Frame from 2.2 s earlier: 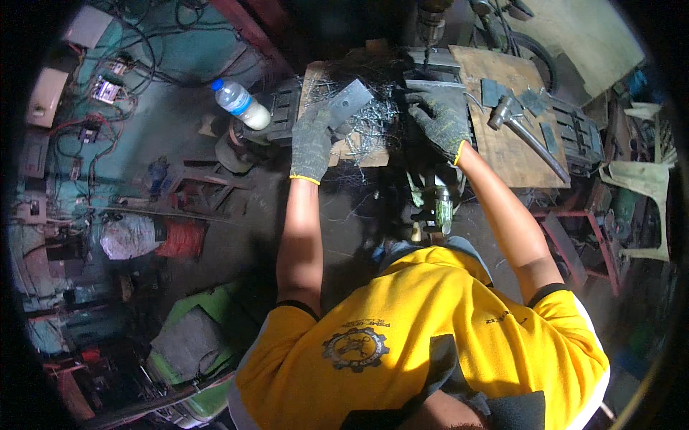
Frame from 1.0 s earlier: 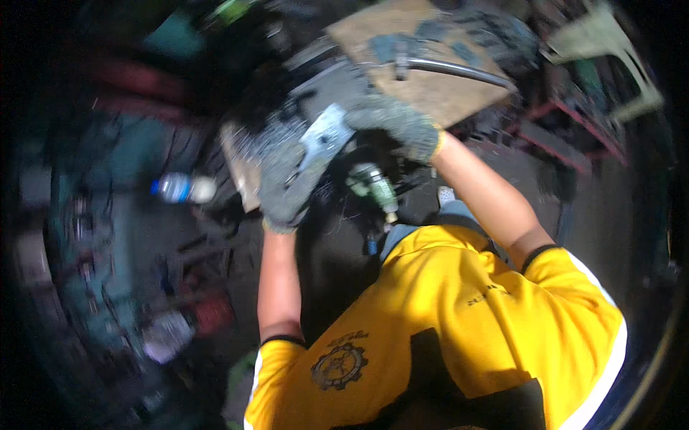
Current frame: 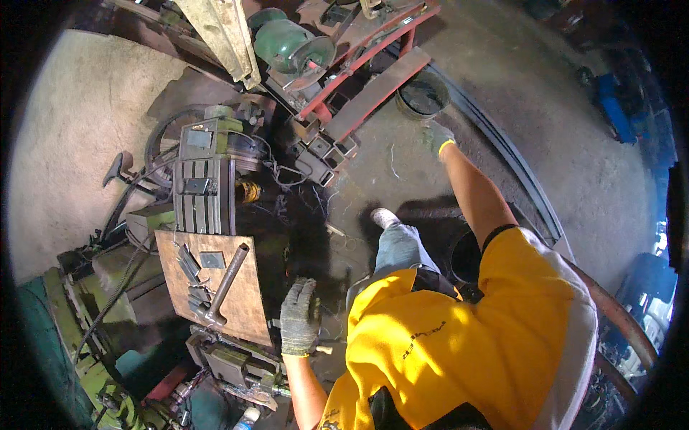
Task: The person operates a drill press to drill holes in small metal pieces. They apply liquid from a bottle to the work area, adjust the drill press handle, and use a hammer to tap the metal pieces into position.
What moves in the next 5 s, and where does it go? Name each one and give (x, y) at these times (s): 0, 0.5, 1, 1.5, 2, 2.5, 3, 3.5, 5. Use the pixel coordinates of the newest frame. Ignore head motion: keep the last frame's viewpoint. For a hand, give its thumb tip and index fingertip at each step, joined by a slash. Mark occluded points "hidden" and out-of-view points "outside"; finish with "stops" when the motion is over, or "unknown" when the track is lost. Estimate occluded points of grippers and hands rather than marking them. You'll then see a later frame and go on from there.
small dark rectangular metal plate: (212, 259) (212, 259) (212, 259) (212, 259) (213, 256) (216, 262) (218, 246) (212, 232) (208, 332)
left hand: (315, 303)/(311, 283) (300, 324)/(291, 314) (289, 390)/(291, 389) (277, 403)/(277, 402) (284, 405)/(288, 404) (278, 397)/(279, 397) (250, 391)/(250, 389) (208, 362)/(207, 356) (213, 342)/(207, 333)
right hand: (420, 137)/(419, 131) (378, 224)/(376, 212) (307, 257)/(304, 248) (204, 259)/(206, 235) (219, 254)/(211, 243) (220, 253)/(211, 253) (223, 238)/(212, 240) (216, 224)/(209, 220) (202, 340)/(197, 336)

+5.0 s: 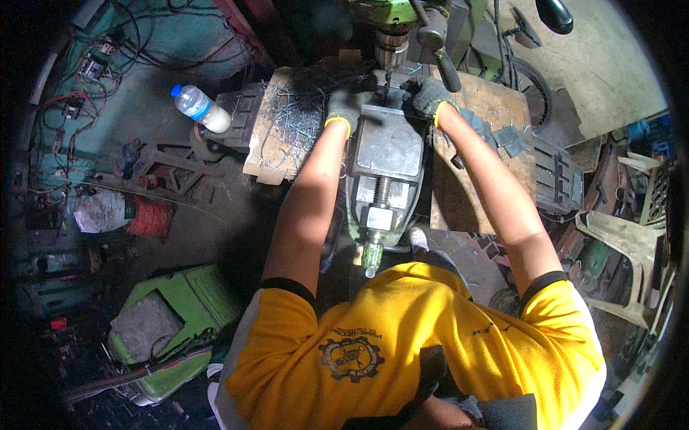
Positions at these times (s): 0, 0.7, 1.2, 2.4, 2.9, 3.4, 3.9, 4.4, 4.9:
left hand: (359, 89)/(363, 80) (360, 92)/(359, 88) (360, 100)/(364, 96) (360, 104)/(358, 98) (361, 113)/(359, 113) (362, 111)/(363, 111) (362, 104)/(363, 98) (365, 102)/(368, 95) (366, 99)/(369, 96)
right hand: (403, 95)/(403, 86) (431, 99)/(434, 104) (411, 104)/(420, 106) (424, 107)/(424, 104) (411, 101)/(420, 111) (405, 100)/(420, 110) (405, 98)/(413, 107) (407, 95)/(413, 105) (408, 98)/(418, 109)

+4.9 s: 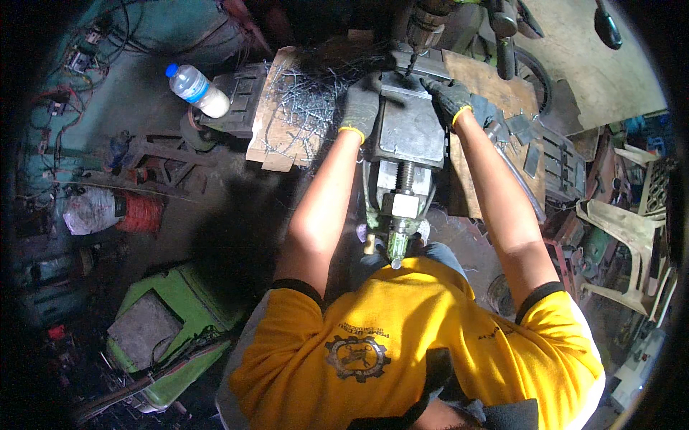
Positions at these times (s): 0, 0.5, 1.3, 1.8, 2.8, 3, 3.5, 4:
left hand: (379, 81)/(381, 78) (387, 77)/(385, 73) (390, 85)/(388, 92) (393, 90)/(385, 87) (376, 82)/(377, 71) (375, 78)/(382, 70) (378, 80)/(384, 63) (337, 195)/(335, 184)
right hand: (422, 81)/(431, 93) (424, 82)/(432, 94) (427, 83)/(440, 95) (424, 81)/(435, 94) (424, 83)/(432, 95) (423, 83)/(432, 97) (439, 83)/(440, 94) (426, 244)/(420, 236)

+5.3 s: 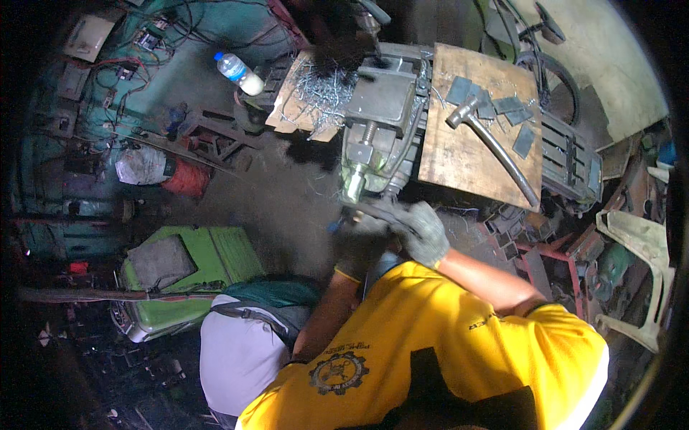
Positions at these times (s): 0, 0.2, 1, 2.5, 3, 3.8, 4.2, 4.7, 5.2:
small dark rectangular metal plate: (385, 64) (385, 64) (385, 64) (385, 64) (394, 66) (401, 70) (396, 69) stops
steel vise crank handle: (377, 213) hidden hidden (373, 211) (373, 211) (373, 216) (345, 191) (347, 192) (349, 197)
left hand: (382, 231)/(386, 223) (386, 212)/(382, 212) (387, 221)/(384, 216) (340, 104)/(346, 99) (379, 75)/(382, 71) (386, 64)/(389, 60) (380, 62)/(381, 58) (380, 71)/(382, 74) (383, 83)/(384, 60)
right hand: (396, 230)/(391, 220) (394, 226)/(385, 222) (430, 215)/(428, 210) (444, 116)/(442, 115) (412, 70)/(413, 71) (418, 227)/(428, 246) (376, 231)/(388, 231) stops

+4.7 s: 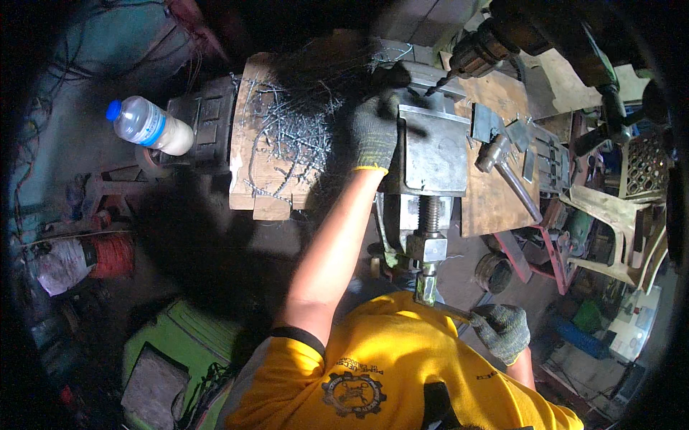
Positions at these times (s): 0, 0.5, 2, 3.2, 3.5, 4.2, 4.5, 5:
left hand: (395, 99)/(390, 100) (401, 117)/(404, 86) (398, 114)/(391, 92) (401, 105)/(392, 72) (411, 134)/(391, 72) (368, 74)/(375, 68) (377, 83)/(377, 73) (381, 82)/(379, 65)
right hand: (473, 322)/(474, 315) (476, 321)/(474, 314) (478, 290)/(476, 297) (438, 107)/(440, 99) (443, 110)/(439, 106) (444, 110)/(437, 108) (443, 111)/(436, 108) (440, 111)/(433, 104)

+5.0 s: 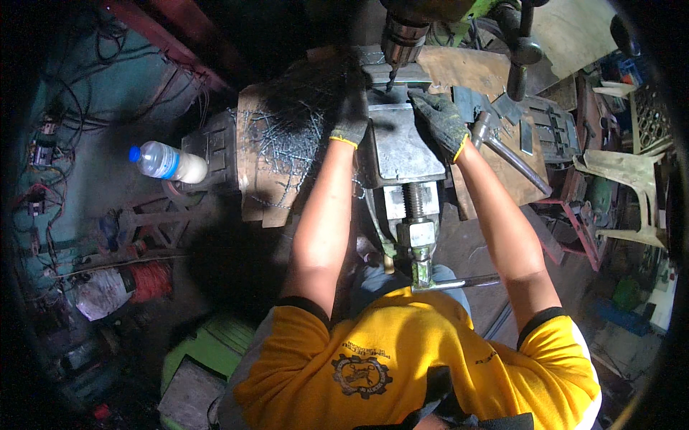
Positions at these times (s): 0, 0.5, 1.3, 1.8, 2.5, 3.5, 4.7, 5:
left hand: (359, 88)/(356, 73) (353, 112)/(351, 95) (374, 108)/(369, 95) (374, 127)/(364, 109) (378, 112)/(368, 93) (381, 121)/(377, 96) (316, 161)/(310, 137) (330, 183)/(333, 161)
right hand: (415, 102)/(410, 98) (416, 100)/(419, 94) (420, 108)/(415, 94) (423, 107)/(419, 96) (416, 106)/(414, 95) (418, 105)/(413, 95) (464, 267)/(473, 273) (467, 251)/(474, 261)

